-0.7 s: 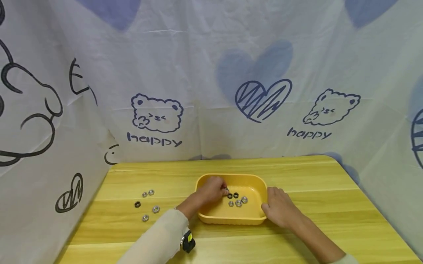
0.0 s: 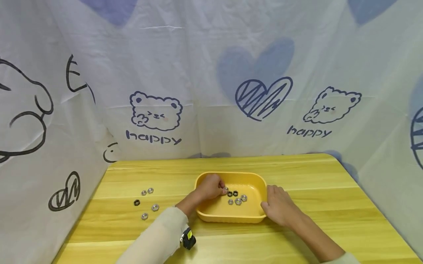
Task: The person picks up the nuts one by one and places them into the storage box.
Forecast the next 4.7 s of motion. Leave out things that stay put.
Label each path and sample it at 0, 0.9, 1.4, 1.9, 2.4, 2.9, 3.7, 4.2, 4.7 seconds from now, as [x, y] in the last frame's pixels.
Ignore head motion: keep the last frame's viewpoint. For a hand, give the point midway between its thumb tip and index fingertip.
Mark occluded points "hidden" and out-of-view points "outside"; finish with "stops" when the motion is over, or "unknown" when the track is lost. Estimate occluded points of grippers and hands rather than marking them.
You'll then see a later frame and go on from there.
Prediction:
left hand: [223, 188] [215, 190] [214, 188] [205, 189] [198, 187] [190, 188] [177, 190] [167, 192] [160, 196]

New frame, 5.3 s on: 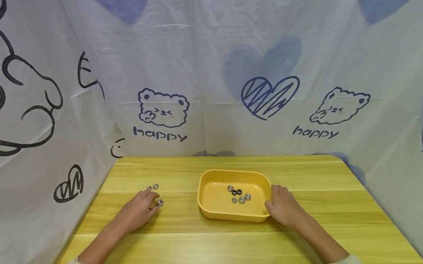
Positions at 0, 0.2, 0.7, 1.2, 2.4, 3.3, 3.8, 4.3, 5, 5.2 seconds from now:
silver hex nut: [149, 211] [149, 211] [149, 211] [150, 210] [151, 208] [169, 199] [177, 194] [190, 191] [214, 191] [220, 191]
left hand: [161, 198] [159, 201] [156, 206] [155, 207] [155, 206] [170, 196] [178, 192] [191, 189] [213, 190] [218, 190]

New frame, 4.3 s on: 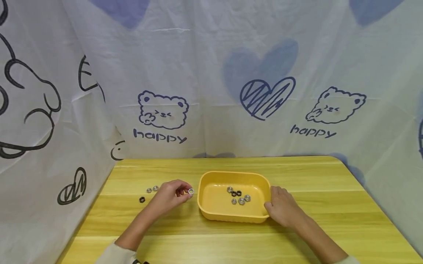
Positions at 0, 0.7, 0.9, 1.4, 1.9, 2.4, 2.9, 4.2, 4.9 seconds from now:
silver hex nut: [191, 191] [215, 191] [220, 191] [227, 190] [233, 194] [232, 198] stops
left hand: [192, 190] [213, 191] [218, 191] [225, 190] [229, 192] [228, 196] [230, 197] [224, 199] [216, 185]

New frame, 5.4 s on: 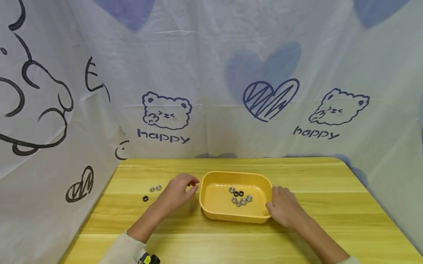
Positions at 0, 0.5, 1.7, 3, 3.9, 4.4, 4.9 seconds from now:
silver hex nut: [163, 204] [163, 204] [163, 204] [163, 204] [164, 200] [165, 198] [170, 195]
left hand: [198, 182] [184, 185] [168, 198] [167, 203] [166, 199] [167, 197] [172, 194]

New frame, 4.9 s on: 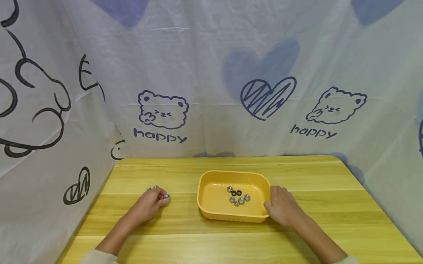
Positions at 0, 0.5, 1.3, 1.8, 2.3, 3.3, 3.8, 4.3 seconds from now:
silver hex nut: [167, 197] [174, 193] [184, 186] [193, 181] [204, 179] [221, 182] [227, 184] [228, 189]
left hand: [169, 195] [176, 191] [186, 184] [194, 180] [203, 179] [219, 181] [225, 183] [226, 189]

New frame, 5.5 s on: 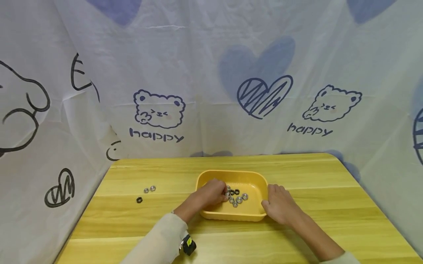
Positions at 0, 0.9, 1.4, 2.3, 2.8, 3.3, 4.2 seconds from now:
left hand: [225, 194] [223, 195] [221, 192] [214, 183] [204, 181] [195, 181] [181, 182]

